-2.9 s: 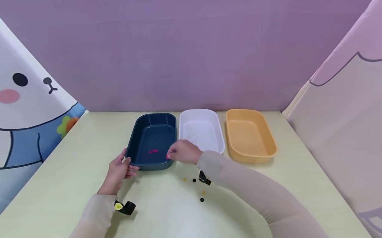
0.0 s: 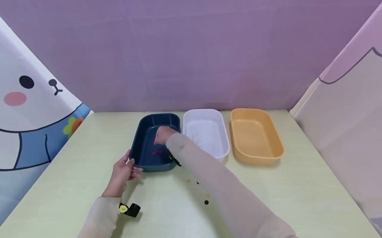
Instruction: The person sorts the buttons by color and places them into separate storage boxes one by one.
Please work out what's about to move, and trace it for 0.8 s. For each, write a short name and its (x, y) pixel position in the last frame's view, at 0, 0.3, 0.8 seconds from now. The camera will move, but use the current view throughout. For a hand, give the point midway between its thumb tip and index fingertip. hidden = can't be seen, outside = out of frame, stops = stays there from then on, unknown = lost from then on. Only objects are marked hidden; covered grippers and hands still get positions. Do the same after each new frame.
pink button: (155, 143) (155, 145) (157, 151)

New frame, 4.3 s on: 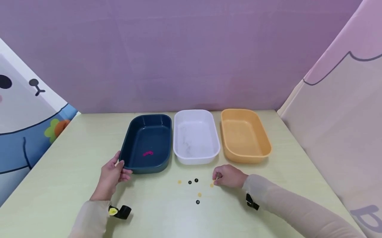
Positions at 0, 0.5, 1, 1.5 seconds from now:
yellow button: (213, 182) (215, 183) (215, 166) (210, 147)
right hand: (213, 183) (215, 182) (214, 165) (209, 147)

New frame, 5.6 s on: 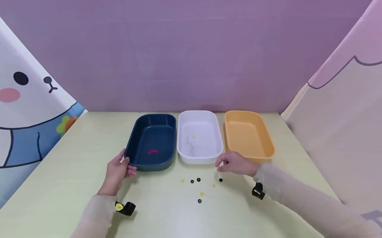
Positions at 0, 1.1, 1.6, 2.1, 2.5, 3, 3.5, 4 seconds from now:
yellow button: (214, 185) (214, 185) (213, 186) (214, 187) (213, 187) (215, 186) (213, 175) (217, 163)
right hand: (216, 170) (214, 188) (217, 187) (214, 188) (214, 188) (217, 186) (214, 177) (218, 164)

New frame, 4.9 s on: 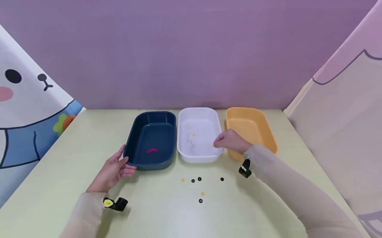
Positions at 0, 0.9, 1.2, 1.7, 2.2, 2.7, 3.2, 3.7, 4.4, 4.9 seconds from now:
yellow button: (213, 146) (201, 128) (197, 124) (199, 127) (200, 132) (199, 138) stops
right hand: (213, 146) (202, 130) (199, 125) (200, 126) (201, 131) (198, 137) (198, 160) (200, 190) (202, 197) (202, 197)

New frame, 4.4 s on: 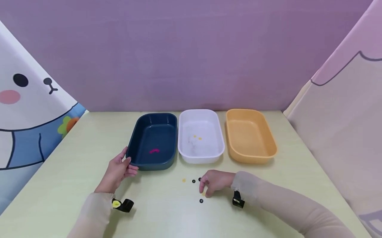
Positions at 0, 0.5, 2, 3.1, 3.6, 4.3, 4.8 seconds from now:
yellow button: (204, 194) (204, 194) (205, 161) (194, 127) (192, 134) (189, 142) (186, 142)
right hand: (203, 196) (203, 196) (204, 162) (194, 127) (192, 134) (189, 143) (184, 138)

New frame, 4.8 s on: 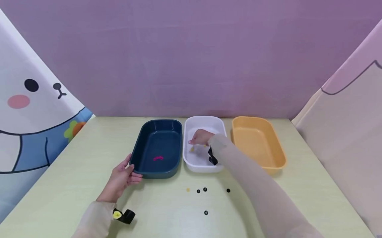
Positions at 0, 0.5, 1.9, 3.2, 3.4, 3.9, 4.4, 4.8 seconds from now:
yellow button: (188, 190) (188, 190) (189, 188) (211, 193) (215, 190) (208, 173) (207, 147) (204, 142)
right hand: (190, 145) (186, 151) (186, 191) (211, 193) (213, 190) (208, 174) (207, 148) (203, 142)

